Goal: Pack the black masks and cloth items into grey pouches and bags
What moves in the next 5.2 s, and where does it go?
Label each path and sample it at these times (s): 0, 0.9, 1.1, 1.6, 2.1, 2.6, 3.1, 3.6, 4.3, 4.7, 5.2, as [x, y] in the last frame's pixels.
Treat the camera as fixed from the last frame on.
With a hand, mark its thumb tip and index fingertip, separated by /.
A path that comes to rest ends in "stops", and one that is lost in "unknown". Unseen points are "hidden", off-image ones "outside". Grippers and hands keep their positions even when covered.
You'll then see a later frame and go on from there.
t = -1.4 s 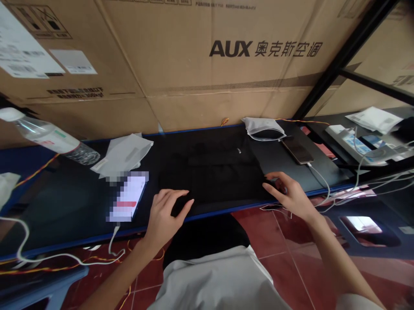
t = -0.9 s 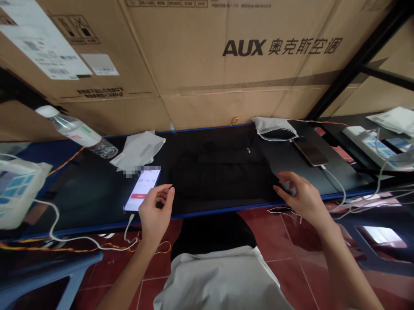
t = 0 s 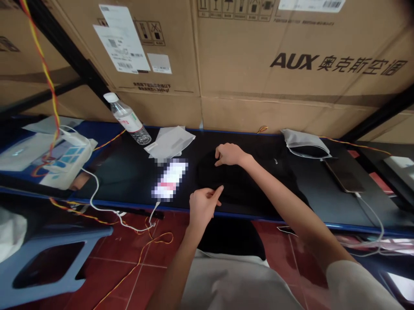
black cloth garment: [247, 181] [248, 180] [249, 179] [249, 179] [248, 179] [248, 179] [256, 179] [258, 177] [256, 173] stops
left hand: [223, 187]/[220, 201] [213, 183]/[212, 196] [208, 184]/[208, 196] [203, 169]/[200, 178] [191, 174]/[189, 176] [219, 199]/[230, 190] [229, 200]/[237, 192] [235, 185]/[238, 180] [236, 167]/[238, 169] [239, 166]/[243, 169] [235, 170]/[243, 169]
right hand: [217, 166]/[217, 159] [214, 153]/[214, 148] [215, 157]/[211, 153] [209, 198]/[206, 175] [211, 203]/[211, 175] [278, 208]/[274, 189] [301, 208]/[291, 201] [304, 191]/[300, 188] [289, 174]/[289, 171] [286, 169]/[291, 167] [292, 169]/[292, 167]

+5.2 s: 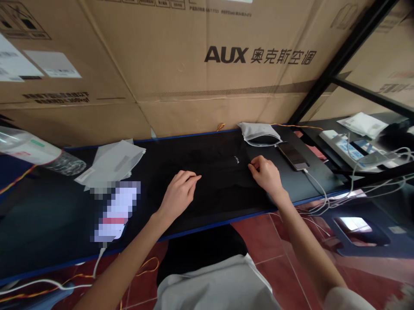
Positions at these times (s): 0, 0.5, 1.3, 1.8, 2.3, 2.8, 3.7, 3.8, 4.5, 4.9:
black cloth garment: [218, 178] [216, 177] [208, 184] [209, 186] [214, 179] [215, 178] [229, 179] [233, 176] [250, 169] [245, 170]
left hand: [195, 181]/[204, 177] [214, 188]/[215, 174] [162, 190]/[158, 201] [160, 184]/[153, 186] [203, 184]/[200, 172] [187, 182]/[188, 171] [209, 163]/[208, 171] [210, 163]/[211, 167] [244, 165]/[240, 165] [240, 172]/[237, 163]
right hand: [252, 164]/[253, 162] [214, 175]/[208, 161] [195, 190]/[186, 174] [193, 196]/[185, 174] [204, 185]/[196, 174] [208, 179]/[201, 169] [215, 185]/[217, 165] [229, 177]/[231, 163] [259, 172]/[259, 169] [258, 177]/[257, 162]

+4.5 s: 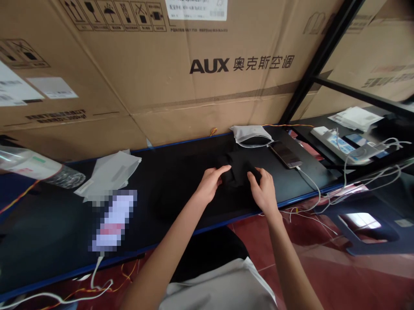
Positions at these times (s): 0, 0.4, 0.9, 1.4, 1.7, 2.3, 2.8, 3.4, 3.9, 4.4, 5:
black cloth garment: [241, 171] [233, 172] [187, 191] [205, 178] [210, 184] [230, 189] [236, 194] [236, 196] [234, 197] stops
translucent grey zip pouch: [112, 176] [112, 176] [112, 176] [111, 177] [107, 178] [172, 180] [179, 179] [179, 180] [178, 181] [179, 180] [175, 183]
left hand: [233, 167]/[231, 167] [229, 174]/[226, 166] [189, 192]/[188, 183] [121, 186]/[110, 177] [107, 185]/[112, 183] [174, 187]/[184, 179] [189, 192]/[192, 183] [197, 193]/[192, 190] [195, 194]/[191, 193] [191, 194]/[192, 194] [189, 189]/[183, 198]
right hand: [250, 173]/[251, 170] [247, 178]/[247, 163] [193, 177]/[196, 179] [214, 168]/[215, 166] [213, 177]/[215, 174] [236, 176]/[237, 173] [240, 183]/[240, 182] stops

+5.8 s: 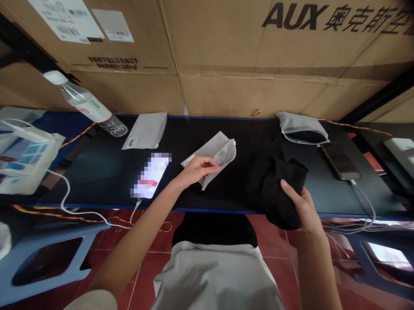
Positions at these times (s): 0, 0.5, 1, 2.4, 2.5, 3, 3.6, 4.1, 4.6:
black cloth garment: [279, 189] [279, 190] [285, 170] [271, 172] stops
translucent grey zip pouch: [212, 158] [210, 157] [211, 157] [212, 165] [210, 166] [203, 180] [200, 172] [203, 176] [201, 176]
left hand: [222, 169]/[216, 173] [222, 169]/[216, 173] [222, 171]/[219, 173] [233, 141]/[234, 142] [234, 143]/[235, 145] [230, 147]/[229, 151] [215, 130]/[214, 135] [219, 137]/[216, 139] [215, 174]/[209, 181]
right hand: [281, 180]/[279, 177] [281, 180]/[277, 179] [285, 159]/[284, 157] [284, 155]/[295, 145] [271, 155]/[271, 149] [228, 152]/[228, 156] [220, 189]/[222, 195] [224, 201]/[225, 207] [220, 202]/[222, 209]

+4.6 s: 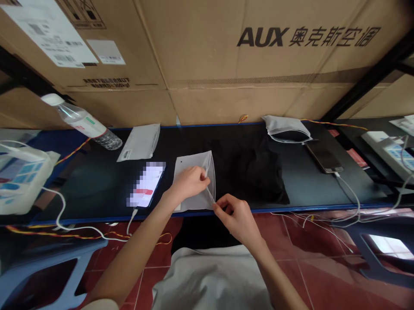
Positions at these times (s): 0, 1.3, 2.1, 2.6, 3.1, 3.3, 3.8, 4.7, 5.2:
black cloth garment: [259, 172] [259, 172] [261, 171] [261, 172] [262, 172] [263, 172] [250, 180] [242, 191] [238, 195]
translucent grey zip pouch: [194, 181] [209, 175] [206, 176] [205, 176] [204, 176] [205, 176] [203, 170] [198, 182] [194, 183]
left hand: [208, 179]/[203, 185] [208, 172]/[204, 179] [217, 175]/[213, 181] [217, 176]/[212, 181] [217, 176]/[212, 181] [217, 176]/[213, 181] [216, 173]/[215, 180] [209, 174]/[208, 183] [209, 168]/[205, 184]
right hand: [214, 204]/[216, 211] [282, 165]/[285, 178] [262, 165]/[265, 162] [261, 165]/[273, 153] [262, 164]/[264, 163] [266, 164]/[267, 162] [250, 176]/[251, 172] [241, 186]/[243, 181] [236, 196]/[236, 188]

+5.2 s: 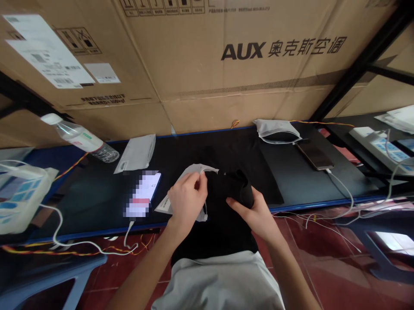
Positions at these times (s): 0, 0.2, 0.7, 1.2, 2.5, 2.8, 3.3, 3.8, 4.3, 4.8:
black cloth garment: [230, 198] [229, 195] [224, 195] [224, 199] [227, 187] [222, 186] [218, 188] [217, 188] [210, 186] [210, 186]
translucent grey zip pouch: [188, 189] [189, 187] [186, 187] [188, 197] [189, 175] [195, 166] [190, 165] [196, 165] [191, 159] [193, 166]
left hand: [202, 174]/[199, 190] [209, 179]/[204, 195] [208, 185]/[205, 197] [209, 185]/[205, 198] [217, 186]/[217, 189] [173, 182]/[175, 177] [192, 178]/[185, 167] [207, 189]/[198, 174] [190, 201]/[188, 182] [187, 198]/[187, 193]
right hand: [228, 199]/[229, 191] [228, 190]/[230, 185] [219, 188]/[223, 184] [223, 179]/[229, 190] [219, 175]/[221, 173] [227, 166]/[226, 164] [214, 181]/[220, 170] [213, 180]/[216, 170] [212, 179]/[212, 167] [209, 192]/[216, 173]

